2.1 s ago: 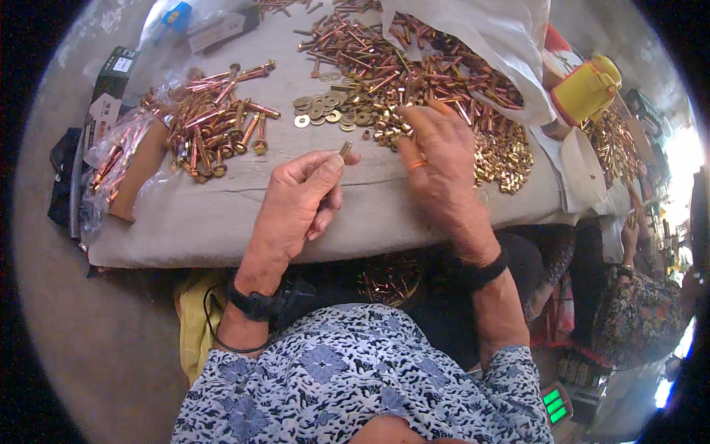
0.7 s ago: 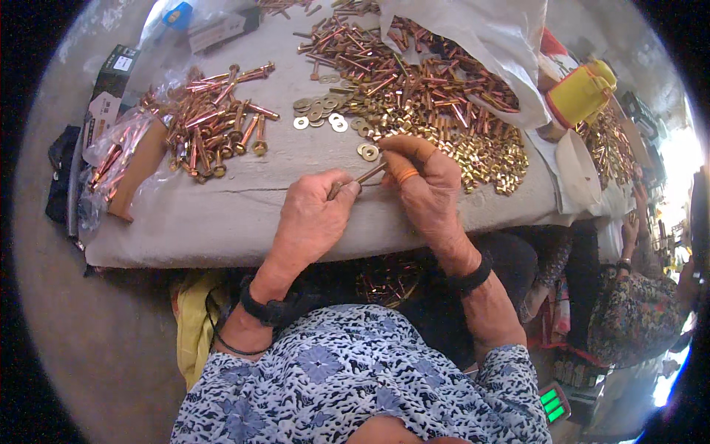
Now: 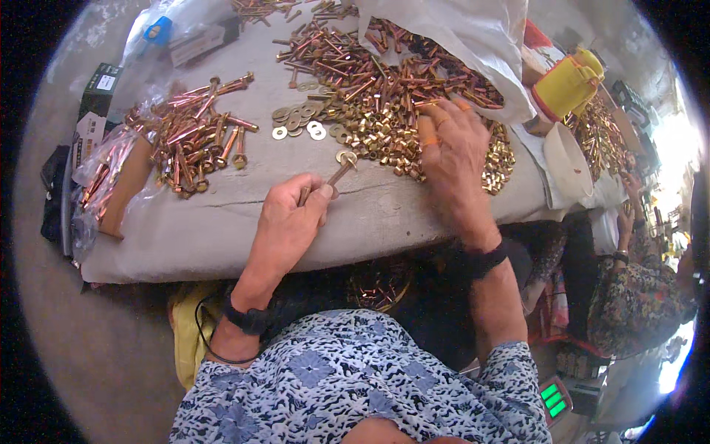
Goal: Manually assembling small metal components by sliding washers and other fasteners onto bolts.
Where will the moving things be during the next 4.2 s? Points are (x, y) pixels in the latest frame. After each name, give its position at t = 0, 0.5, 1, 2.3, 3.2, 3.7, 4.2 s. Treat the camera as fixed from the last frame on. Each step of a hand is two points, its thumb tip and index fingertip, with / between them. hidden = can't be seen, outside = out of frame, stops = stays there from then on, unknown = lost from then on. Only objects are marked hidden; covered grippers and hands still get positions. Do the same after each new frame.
brass-colored hex bolt: (337, 175) (340, 176) (348, 180) (338, 201) (351, 192) stops
flat brass washer: (349, 162) (352, 164) (361, 172) hidden (341, 197) stops
copper-colored anchor sleeve: hidden (426, 105) (386, 152) (354, 195) stops
left hand: (326, 191)/(330, 202) (332, 193)/(334, 202) (333, 196)/(333, 203) (339, 205)/(346, 202) (339, 203)/(337, 210) stops
right hand: (420, 129)/(426, 114) (434, 124)/(429, 108) (393, 151)/(398, 133) (353, 198)/(365, 194) (398, 177)/(397, 169) (397, 179)/(399, 172) (384, 189)/(378, 179)

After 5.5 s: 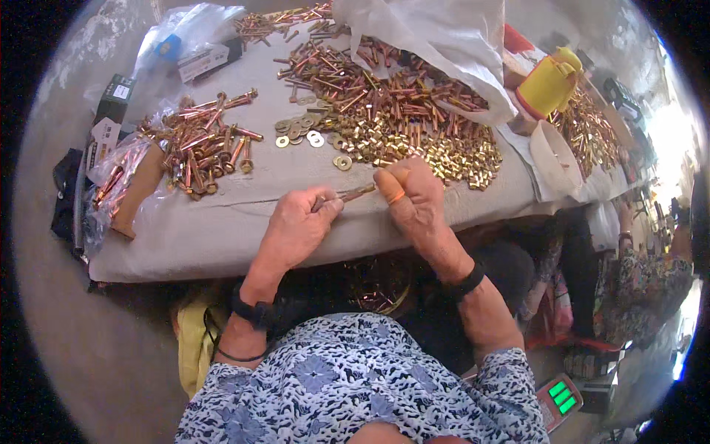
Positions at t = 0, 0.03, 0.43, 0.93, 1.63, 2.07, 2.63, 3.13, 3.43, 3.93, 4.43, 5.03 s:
brass-colored hex bolt: (351, 194) (351, 195) (350, 194) (351, 198) (357, 194) (204, 109) hidden hidden hidden hidden hidden hidden
copper-colored anchor sleeve: (352, 194) (352, 195) (352, 194) (355, 198) (361, 193) (207, 107) hidden hidden hidden hidden hidden hidden
brass-colored hex bolt: hidden hidden hidden hidden hidden hidden hidden (324, 180) (319, 200) (325, 182) (324, 172) (350, 175)
flat brass washer: hidden hidden hidden hidden hidden hidden (349, 165) (326, 175) (332, 185) hidden hidden hidden
left hand: (339, 204)/(334, 215) (339, 204)/(334, 215) (338, 204)/(334, 214) (339, 206)/(335, 213) (345, 204)/(340, 213) (218, 110)/(216, 103) (324, 178)/(336, 183) (321, 187)/(330, 178) (321, 177)/(335, 175) (320, 184)/(327, 195) (319, 175)/(331, 182) (341, 190)/(350, 196)
right hand: (375, 192)/(380, 184) (376, 191)/(381, 182) (375, 191)/(381, 180) (374, 196)/(380, 191) (383, 190)/(390, 190) (381, 164)/(386, 166) (358, 172)/(358, 163) (338, 194)/(330, 177) (343, 196)/(337, 181) (413, 134)/(426, 132) (416, 135)/(427, 133) (417, 145)/(417, 132)

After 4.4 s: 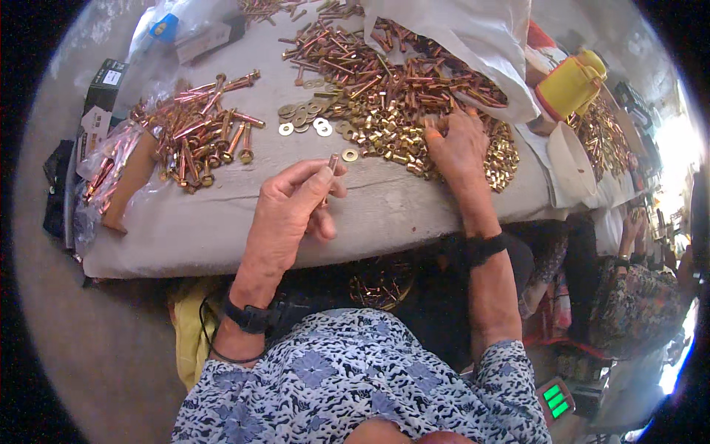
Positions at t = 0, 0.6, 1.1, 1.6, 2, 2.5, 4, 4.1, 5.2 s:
brass-colored hex bolt: (332, 165) (361, 170) (372, 176) (376, 183) (376, 180) (381, 187) (382, 197) (381, 197) (380, 205)
flat brass washer: hidden hidden hidden (363, 192) (361, 191) (365, 197) (376, 201) (375, 200) (375, 207)
copper-colored anchor sleeve: hidden hidden (431, 124) (387, 171) (400, 163) (420, 164) (404, 191) (404, 191) (402, 202)
left hand: (327, 170)/(340, 176) (351, 187)/(360, 192) (358, 188)/(362, 200) (364, 193)/(363, 206) (363, 193)/(362, 206) (364, 198)/(364, 209) (375, 205)/(378, 210) (375, 205)/(377, 209) (379, 211)/(379, 213)
right hand: (430, 126)/(443, 124) (432, 137)/(432, 123) (427, 127)/(429, 120) (398, 177)/(383, 161) (405, 175)/(399, 144) (415, 165)/(422, 146) (405, 195)/(400, 192) (405, 195)/(400, 193) (403, 206)/(396, 197)

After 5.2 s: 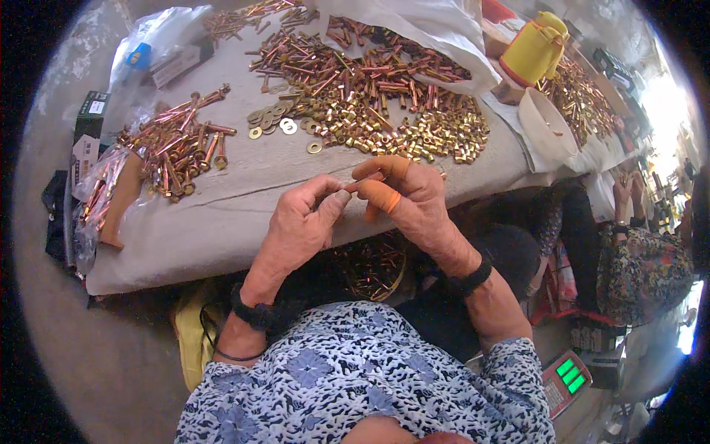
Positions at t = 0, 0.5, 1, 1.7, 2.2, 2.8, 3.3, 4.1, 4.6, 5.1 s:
brass-colored hex bolt: (346, 190) (342, 179) (254, 171) (213, 188) (222, 196) (224, 193) (277, 195) (319, 199) (319, 205) (318, 207)
flat brass washer: (342, 192) (338, 189) (253, 185) hidden hidden hidden hidden hidden hidden hidden
copper-colored anchor sleeve: (364, 182) (347, 173) (257, 165) (214, 183) (224, 190) (226, 188) (280, 190) (324, 196) (323, 203) (321, 206)
long brass-colored hex bolt: hidden hidden hidden hidden hidden hidden (322, 72) (340, 187) (335, 195) (336, 198)
left hand: (345, 195)/(347, 198) (332, 189)/(341, 199) (247, 180)/(262, 193) (208, 200)/(220, 210) (215, 206)/(222, 212) (216, 204)/(223, 212) (267, 209)/(276, 222) (311, 210)/(306, 206) (318, 214)/(314, 208) (316, 215)/(314, 208)
right hand: (363, 185)/(359, 179) (364, 164)/(359, 152) (352, 146)/(349, 137) (323, 126)/(325, 120) (309, 92)/(305, 84) (284, 71)/(289, 62) (331, 86)/(335, 79) (349, 193)/(343, 181) (331, 209)/(350, 197) (328, 208)/(358, 206)

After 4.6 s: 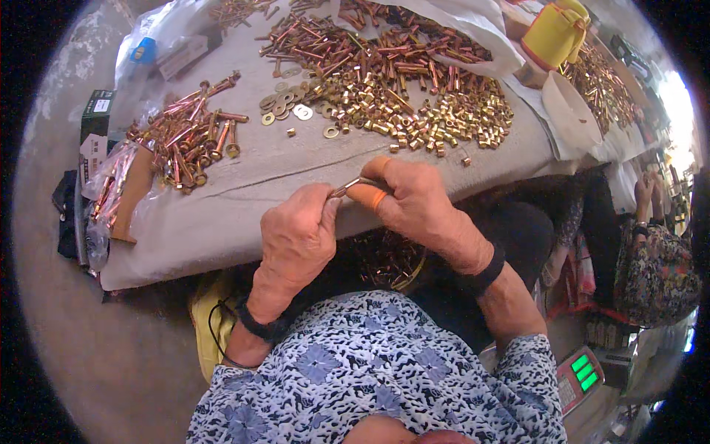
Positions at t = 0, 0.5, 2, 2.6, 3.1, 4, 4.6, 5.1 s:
brass-colored hex bolt: (336, 193) (336, 195) (304, 174) (336, 184) (353, 193) (352, 205) (359, 197) (303, 157)
copper-colored anchor sleeve: (341, 191) (339, 194) (306, 172) (337, 183) (355, 192) (353, 205) (362, 194) (303, 153)
long brass-colored hex bolt: (354, 182) (354, 185) (353, 153) stops
small brass cone nut: (466, 161) (466, 161) (466, 161) (474, 163) (376, 175) (359, 204) (373, 190) (305, 146)
left hand: (335, 202)/(331, 196) (334, 204)/(331, 196) (301, 178)/(311, 183) (334, 186)/(344, 194) (347, 197)/(356, 209) (348, 209)/(347, 215) (353, 207)/(354, 214) (305, 169)/(317, 177)
right hand: (349, 197)/(369, 184) (346, 196)/(378, 194) (381, 143)/(378, 131) (460, 161)/(469, 157) (388, 184)/(380, 171) (361, 197)/(372, 197) (378, 180)/(377, 168) (417, 194)/(386, 159)

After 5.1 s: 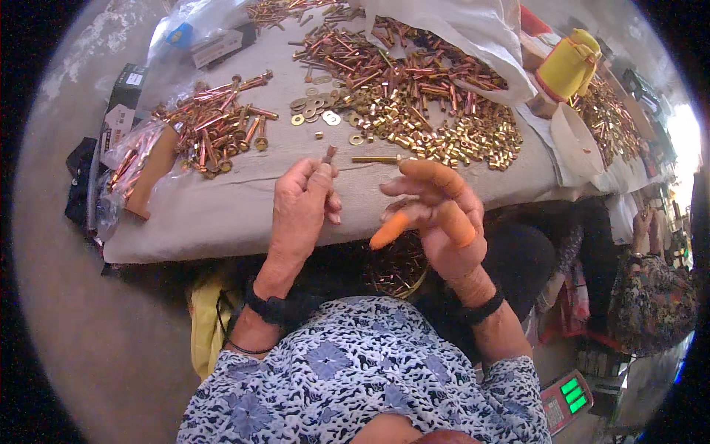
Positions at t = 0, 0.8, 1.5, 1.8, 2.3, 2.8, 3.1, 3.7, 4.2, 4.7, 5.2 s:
brass-colored hex bolt: (328, 158) (376, 199) (375, 194) hidden hidden hidden hidden hidden hidden hidden hidden
copper-colored anchor sleeve: (330, 154) (378, 197) (377, 192) hidden hidden hidden hidden hidden hidden hidden hidden
long brass-colored hex bolt: (377, 160) (377, 160) (377, 160) (377, 160) (375, 163) (312, 169) (338, 156) (354, 166) (360, 149) (369, 161) (386, 173)
small brass cone nut: (333, 148) (385, 193) (383, 189) hidden hidden hidden hidden hidden hidden hidden hidden
flat brass washer: (356, 139) (356, 139) (356, 139) (356, 139) (356, 139) (360, 139) (361, 139) (356, 166) (351, 164) (359, 169) (374, 181)
copper-colored anchor sleeve: hidden hidden hidden hidden hidden hidden hidden hidden hidden (392, 154) (424, 146)
left hand: (329, 170)/(339, 178) (369, 207)/(372, 213) (355, 201)/(360, 199) (214, 86)/(203, 74) (354, 172)/(355, 166) (325, 172)/(320, 169) (343, 170)/(333, 170) (350, 178)/(359, 191) (350, 169)/(357, 182) (354, 177)/(353, 185) (366, 189)/(364, 194)
right hand: (434, 198)/(409, 166) (400, 186)/(402, 195) (397, 195)/(410, 210) (387, 195)/(394, 198) (390, 192)/(393, 184) (364, 155)/(366, 148) (373, 145)/(371, 138) (368, 176)/(363, 147) (424, 125)/(423, 111) (409, 160)/(403, 148) (420, 153)/(420, 126)

